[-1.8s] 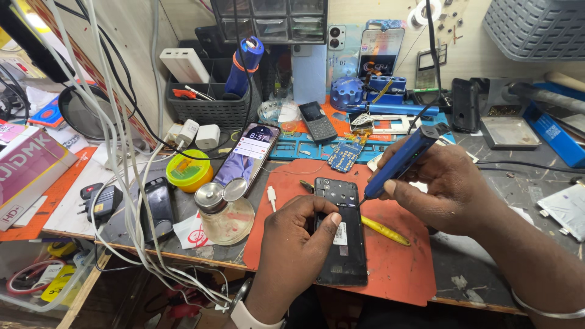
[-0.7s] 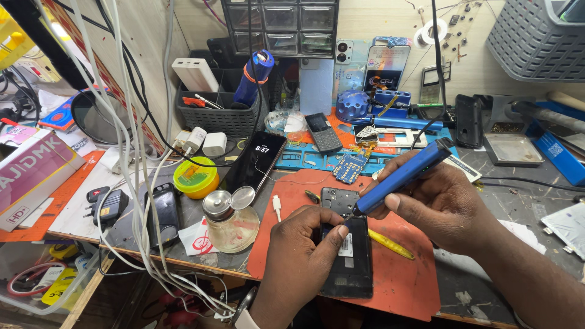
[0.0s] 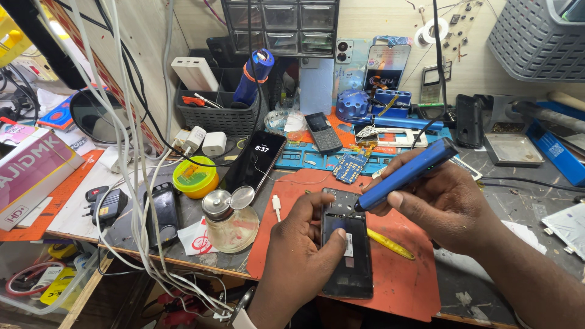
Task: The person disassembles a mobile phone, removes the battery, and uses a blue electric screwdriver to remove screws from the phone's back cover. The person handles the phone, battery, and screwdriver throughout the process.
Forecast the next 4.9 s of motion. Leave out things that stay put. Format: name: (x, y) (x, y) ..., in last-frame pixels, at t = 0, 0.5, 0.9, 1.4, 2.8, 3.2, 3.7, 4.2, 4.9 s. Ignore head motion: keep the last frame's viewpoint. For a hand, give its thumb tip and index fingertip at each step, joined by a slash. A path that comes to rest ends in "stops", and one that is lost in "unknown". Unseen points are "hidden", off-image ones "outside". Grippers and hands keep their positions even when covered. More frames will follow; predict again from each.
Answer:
black smartphone without back cover: (346, 242) (351, 256) (352, 256) (356, 255) (355, 250) (331, 219) (333, 222) (339, 229) (342, 229)
blue electric screwdriver: (405, 175) (400, 180) (398, 191) (400, 193) (404, 183) (452, 130) (435, 143) (406, 162) (398, 170)
left hand: (342, 229)/(334, 199) (342, 237)/(339, 198) (343, 239)/(338, 198) (341, 245)/(332, 195) (338, 247)/(342, 200) (322, 231)/(318, 193) (326, 232)/(320, 192) (342, 231)/(335, 214) (343, 228)/(337, 224)
right hand: (396, 200)/(388, 176) (392, 207)/(383, 182) (388, 215)/(377, 190) (389, 220)/(380, 191) (392, 209)/(386, 179) (436, 142)/(438, 133) (425, 157)/(425, 148) (407, 178)/(394, 166) (394, 190)/(384, 172)

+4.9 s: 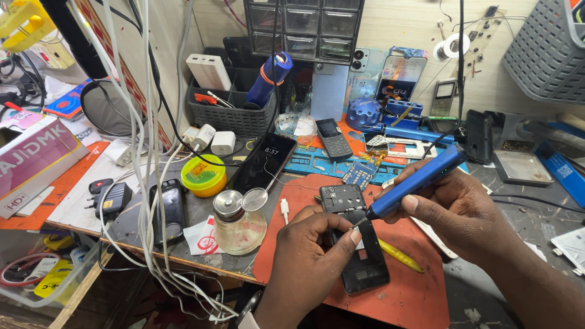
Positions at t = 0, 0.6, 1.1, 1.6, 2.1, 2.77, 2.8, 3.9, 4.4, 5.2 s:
black smartphone without back cover: (355, 239) (355, 238) (356, 240) (357, 240) (357, 240) (358, 240) (358, 240) (361, 250) (363, 268) (363, 269)
blue electric screwdriver: (415, 183) (416, 184) (418, 185) (429, 178) (418, 187) (419, 186) (419, 186) (442, 174) (425, 184) (424, 186)
left hand: (356, 237)/(349, 232) (352, 235)/(350, 233) (351, 236)/(348, 236) (351, 235)/(349, 236) (351, 234)/(351, 233) (350, 233)/(350, 234) (350, 233)/(350, 235) (352, 234)/(351, 236) (362, 252)/(358, 258) (362, 253)/(360, 259)
right hand: (410, 202)/(399, 183) (413, 204)/(402, 182) (412, 206)/(401, 185) (427, 199)/(416, 177) (412, 211)/(403, 189) (415, 209)/(406, 185) (415, 209)/(406, 184) (430, 196)/(423, 171) (412, 208)/(409, 182) (412, 211)/(407, 185)

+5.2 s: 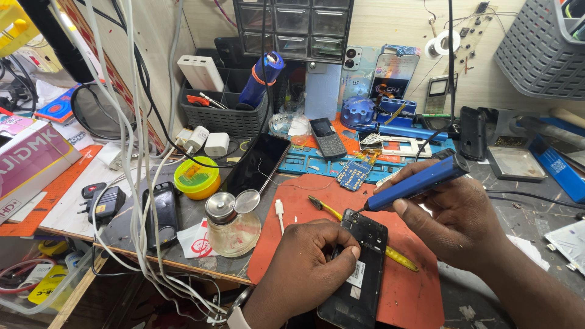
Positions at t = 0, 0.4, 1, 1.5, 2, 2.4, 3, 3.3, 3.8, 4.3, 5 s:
black smartphone without back cover: (356, 268) (356, 268) (361, 271) (361, 272) (362, 273) (361, 274) (353, 249) stops
blue electric screwdriver: (415, 183) (414, 184) (408, 186) (403, 186) (401, 186) (402, 187) (420, 180) (412, 184) (411, 184) (435, 167) (423, 172)
left hand: (355, 252)/(353, 258) (356, 252)/(354, 257) (356, 257)/(354, 260) (358, 261)/(356, 260) (357, 263)/(356, 262) (357, 260)/(356, 260) (350, 239)/(344, 233) stops
right hand: (403, 208)/(399, 183) (400, 208)/(396, 183) (393, 212)/(388, 187) (387, 208)/(383, 191) (387, 210)/(381, 196) (390, 211)/(384, 194) (412, 206)/(405, 181) (404, 210)/(397, 183) (406, 210)/(398, 184) (419, 189)/(419, 166) (406, 195)/(405, 174)

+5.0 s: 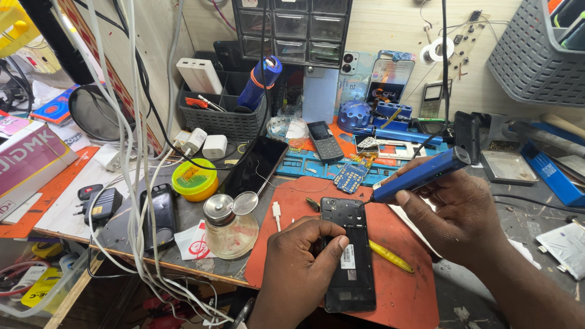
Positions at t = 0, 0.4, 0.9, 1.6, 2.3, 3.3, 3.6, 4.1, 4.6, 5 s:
blue electric screwdriver: (420, 175) (415, 179) (413, 179) (413, 180) (417, 203) (414, 201) (415, 200) (416, 201) (421, 197) (431, 188)
right hand: (403, 198)/(402, 177) (398, 200)/(399, 186) (399, 200)/(400, 180) (400, 203)/(399, 183) (404, 229)/(397, 198) (403, 225)/(397, 196) (405, 226)/(399, 195) (406, 225)/(399, 196) (410, 224)/(406, 192) (418, 214)/(412, 188)

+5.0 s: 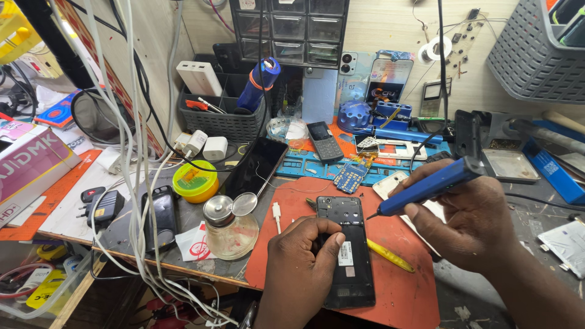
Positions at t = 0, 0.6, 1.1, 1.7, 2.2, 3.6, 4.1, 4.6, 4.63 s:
black smartphone without back cover: (346, 251) (316, 211) (321, 214) (326, 216) (333, 219) (340, 226) (341, 226) (331, 221) (331, 222)
blue electric screwdriver: (429, 186) (424, 194) (404, 201) (410, 198) (402, 209) (405, 201) (404, 201) (416, 197) (414, 199)
left hand: (341, 238)/(337, 234) (310, 217)/(307, 216) (315, 221)/(312, 222) (320, 224)/(317, 223) (327, 227)/(326, 222) (332, 231)/(333, 226) (335, 231)/(334, 229) (329, 230)/(321, 209) (329, 229)/(320, 209)
right hand: (416, 212)/(410, 187) (410, 221)/(405, 191) (392, 225)/(384, 206) (399, 223)/(393, 193) (390, 228)/(379, 203) (395, 226)/(388, 196) (395, 226)/(388, 196) (405, 223)/(398, 195) (403, 225)/(397, 198)

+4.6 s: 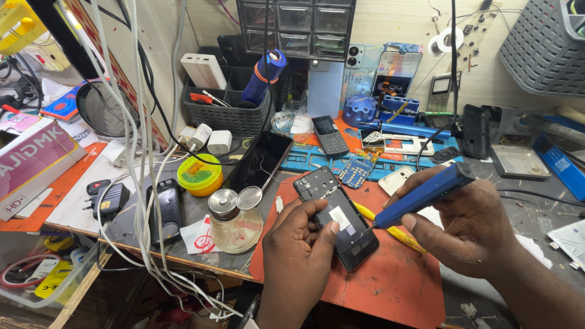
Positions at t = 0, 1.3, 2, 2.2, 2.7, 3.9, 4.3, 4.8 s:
blue electric screwdriver: (422, 196) (405, 211) (406, 213) (406, 213) (406, 213) (407, 204) (412, 191) (429, 184)
left hand: (334, 225)/(326, 205) (333, 224)/(326, 203) (324, 227)/(323, 203) (323, 227)/(323, 203) (325, 228)/(323, 203) (323, 227)/(322, 202) (331, 230)/(331, 215) (337, 231)/(338, 227)
right hand: (411, 222)/(405, 194) (397, 235)/(391, 214) (400, 238)/(388, 223) (399, 239)/(388, 223) (400, 238)/(387, 224) (394, 232)/(389, 210) (402, 216)/(397, 189) (418, 207)/(416, 175)

